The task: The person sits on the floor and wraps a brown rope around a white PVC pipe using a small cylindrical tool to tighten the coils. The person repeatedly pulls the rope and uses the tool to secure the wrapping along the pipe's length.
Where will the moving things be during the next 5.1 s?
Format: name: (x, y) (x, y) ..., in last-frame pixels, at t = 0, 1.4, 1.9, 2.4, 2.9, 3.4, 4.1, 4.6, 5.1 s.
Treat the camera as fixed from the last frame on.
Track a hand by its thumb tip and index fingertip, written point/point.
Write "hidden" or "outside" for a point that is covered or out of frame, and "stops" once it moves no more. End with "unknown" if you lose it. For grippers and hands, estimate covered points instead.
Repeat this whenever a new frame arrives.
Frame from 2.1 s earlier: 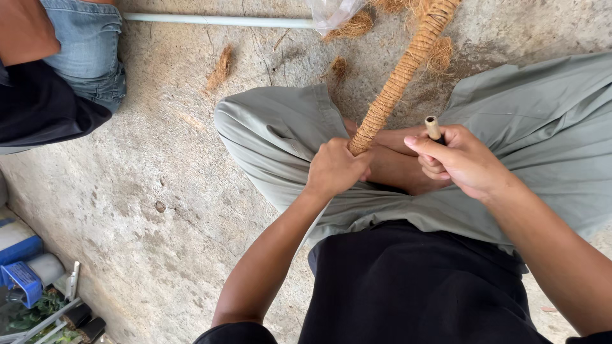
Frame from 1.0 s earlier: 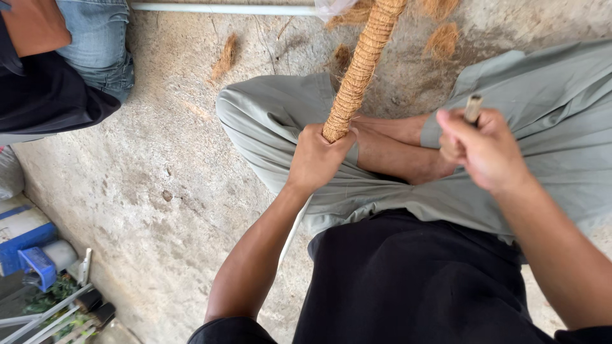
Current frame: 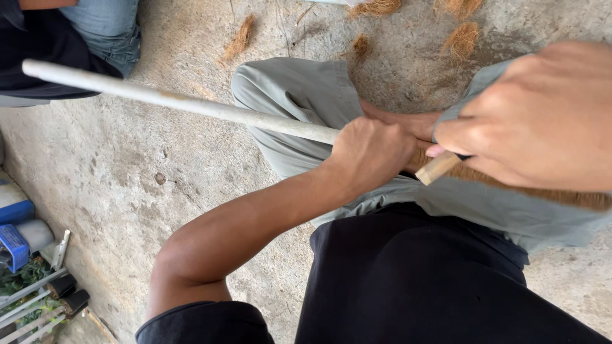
white pipe wrapped in brown coir: (419, 158) (380, 103) (373, 109) (385, 121) (367, 106) (396, 56) (440, 181) (451, 198) (397, 113)
small tube spool of black thread: (444, 164) (444, 112) (447, 105) (452, 109) (474, 111) (410, 171) (442, 84) (463, 98) (442, 120)
left hand: (390, 153)/(382, 157) (391, 117)/(376, 125) (386, 122)/(371, 134) (398, 134)/(371, 149) (381, 115)/(364, 134) (377, 70)/(372, 70) (415, 165)/(403, 164) (428, 187)/(436, 172) (411, 125)/(401, 128)
right hand: (460, 163)/(477, 147) (419, 112)/(431, 134) (421, 108)/(438, 128) (429, 111)/(437, 126) (457, 109)/(448, 119) (390, 174)/(419, 177) (424, 99)/(436, 85) (437, 110)/(470, 127) (427, 116)/(426, 136)

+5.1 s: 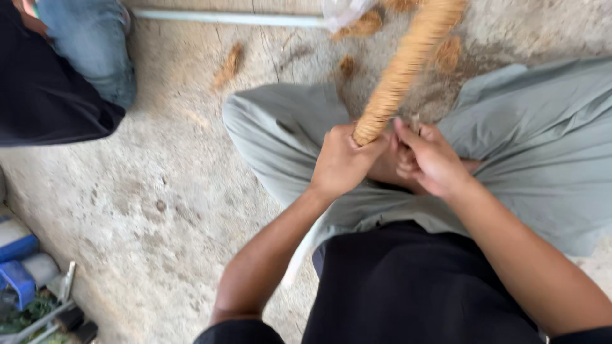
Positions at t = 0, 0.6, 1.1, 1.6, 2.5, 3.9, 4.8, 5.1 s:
white pipe wrapped in brown coir: (369, 129) (369, 158) (376, 180) (343, 142) (324, 174) (371, 152) (386, 140) (382, 143)
small tube spool of black thread: (414, 129) (426, 144) (428, 150) (439, 151) (398, 207) (411, 145) (413, 146) (404, 157)
left hand: (383, 139)/(375, 142) (385, 175)/(369, 188) (390, 194)/(375, 203) (367, 153)/(354, 162) (392, 194)/(382, 192) (384, 165)/(379, 175) (366, 133)/(393, 150) (380, 160)/(379, 175)
right hand: (399, 127)/(401, 146) (406, 150)/(419, 169) (412, 157)/(426, 173) (418, 148)/(416, 168) (419, 214)/(434, 201) (393, 144)/(384, 146) (385, 157)/(381, 160) (378, 174)/(380, 170)

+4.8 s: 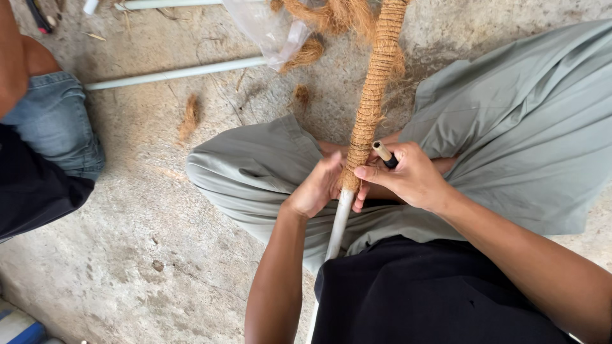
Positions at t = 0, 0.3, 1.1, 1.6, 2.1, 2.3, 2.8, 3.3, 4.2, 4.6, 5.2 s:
white pipe wrapped in brown coir: (359, 155) (357, 157) (358, 170) (331, 141) (363, 137) (391, 152) (418, 222) (416, 232) (350, 160) (340, 147) (371, 171)
small tube spool of black thread: (386, 156) (382, 167) (386, 164) (411, 138) (399, 207) (385, 207) (398, 174) (402, 179) (386, 141) (411, 145) (424, 160)
left hand: (336, 153)/(369, 161) (357, 176)/(362, 189) (375, 190)/(379, 190) (353, 154)/(348, 171) (361, 148)/(349, 153) (364, 164)/(361, 169) (387, 204)/(379, 207) (387, 210)/(382, 216) (367, 166)/(374, 166) (363, 159)/(361, 170) (382, 181)/(374, 201)
right hand: (361, 173)/(359, 176) (359, 189)/(362, 184) (367, 181)/(363, 180) (391, 143)/(399, 154) (380, 206)/(405, 207) (386, 206)/(393, 198) (395, 190)/(409, 185) (389, 193)/(403, 202) (370, 148)/(365, 147) (401, 145)/(402, 169) (408, 153)/(421, 181)

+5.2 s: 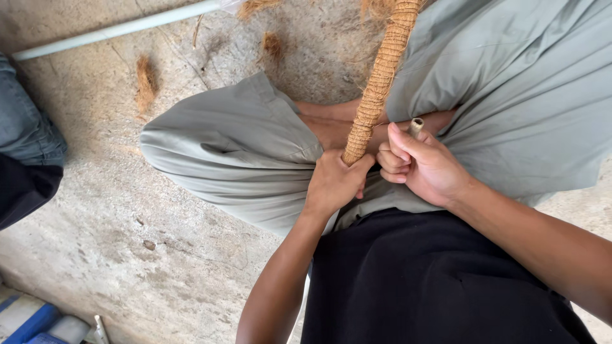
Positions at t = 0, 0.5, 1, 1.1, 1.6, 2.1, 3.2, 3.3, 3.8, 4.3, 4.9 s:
white pipe wrapped in brown coir: (357, 145) (325, 122) (288, 98) (283, 96) (301, 87) (272, 169) (378, 230) (361, 206) (327, 119) (336, 113) (328, 109)
small tube spool of black thread: (415, 130) (422, 128) (422, 162) (425, 170) (397, 214) (328, 168) (360, 146) (360, 137) (397, 107) (403, 98) (403, 119)
left hand: (370, 156)/(362, 179) (346, 134)/(337, 148) (307, 95)/(293, 124) (303, 96)/(288, 123) (309, 95)/(299, 102) (348, 151)/(342, 160) (365, 213)/(355, 220) (353, 200)/(346, 197) (351, 131)/(344, 141) (319, 115)/(339, 147) (341, 124)/(335, 126)
right hand: (396, 123)/(413, 155) (396, 124)/(417, 156) (384, 164)/(397, 180) (383, 172)/(398, 183) (358, 207)/(404, 211) (338, 178)/(354, 164) (339, 162)/(377, 170) (337, 150)/(371, 166) (374, 104)/(390, 129) (379, 94)/(401, 123) (376, 117)/(404, 142)

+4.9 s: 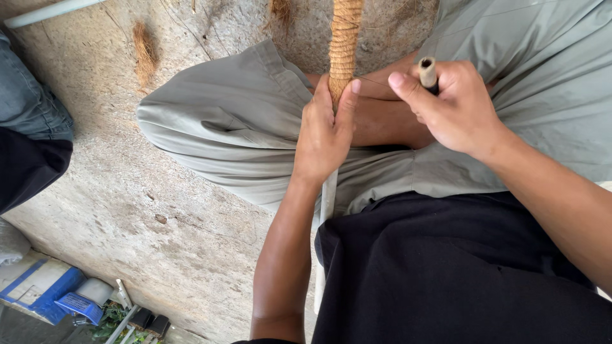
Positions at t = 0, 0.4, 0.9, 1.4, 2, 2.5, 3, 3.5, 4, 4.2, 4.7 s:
white pipe wrapped in brown coir: (341, 72) (347, 55) (429, 136) (438, 220) (419, 212) (358, 203) (330, 74) (411, 43) (435, 16) (428, 14) outside
small tube spool of black thread: (428, 78) (420, 137) (386, 108) (429, 127) (400, 131) (330, 119) (393, 39) (453, 59) (445, 35) (441, 31) (428, 36)
left hand: (357, 87)/(349, 91) (354, 70)/(329, 67) (389, 125)/(383, 128) (442, 238)/(390, 213) (430, 228)/(387, 206) (369, 217)/(332, 198) (313, 102)/(348, 110) (385, 55)/(395, 28) (411, 56)/(416, 19) (409, 50)/(407, 20) (413, 53)/(409, 17)
right hand: (397, 78)/(429, 106) (396, 128)/(425, 142) (398, 119)/(417, 108) (406, 158)/(457, 149) (379, 147)/(411, 159) (313, 139)/(354, 139) (367, 54)/(377, 72) (423, 54)/(437, 82) (431, 48)/(463, 43) (433, 49)/(461, 37) (432, 39)/(441, 17)

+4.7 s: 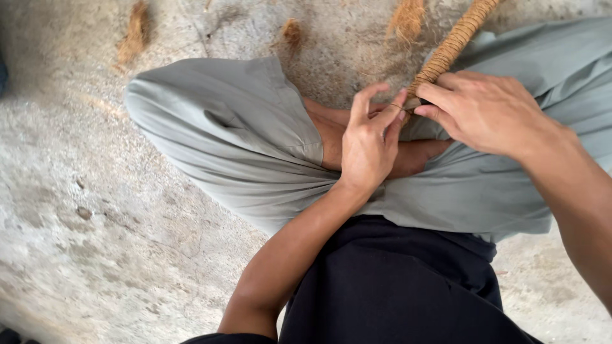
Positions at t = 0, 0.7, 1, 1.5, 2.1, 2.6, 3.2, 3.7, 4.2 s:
white pipe wrapped in brown coir: (421, 81) (417, 67) (410, 63) (408, 61) (412, 53) (400, 76) (393, 86) (390, 92) (389, 95)
small tube spool of black thread: (415, 107) (417, 84) (411, 84) (403, 82) (396, 88) (390, 86) (371, 90) (370, 93) (365, 99)
left hand: (402, 116)/(405, 90) (386, 111)/(397, 76) (389, 111)/(395, 77) (389, 109)/(395, 73) (401, 96)/(400, 65) (403, 96)/(378, 84) (378, 104)/(361, 101) (380, 100)/(356, 97) (376, 102)/(355, 99)
right hand: (419, 110)/(425, 95) (429, 81)/(427, 75) (421, 84)/(417, 77) (414, 78)/(420, 64) (400, 74)/(404, 73) (397, 72)/(387, 56) (398, 84)/(387, 66) (396, 85)/(385, 68) (397, 82)/(387, 63)

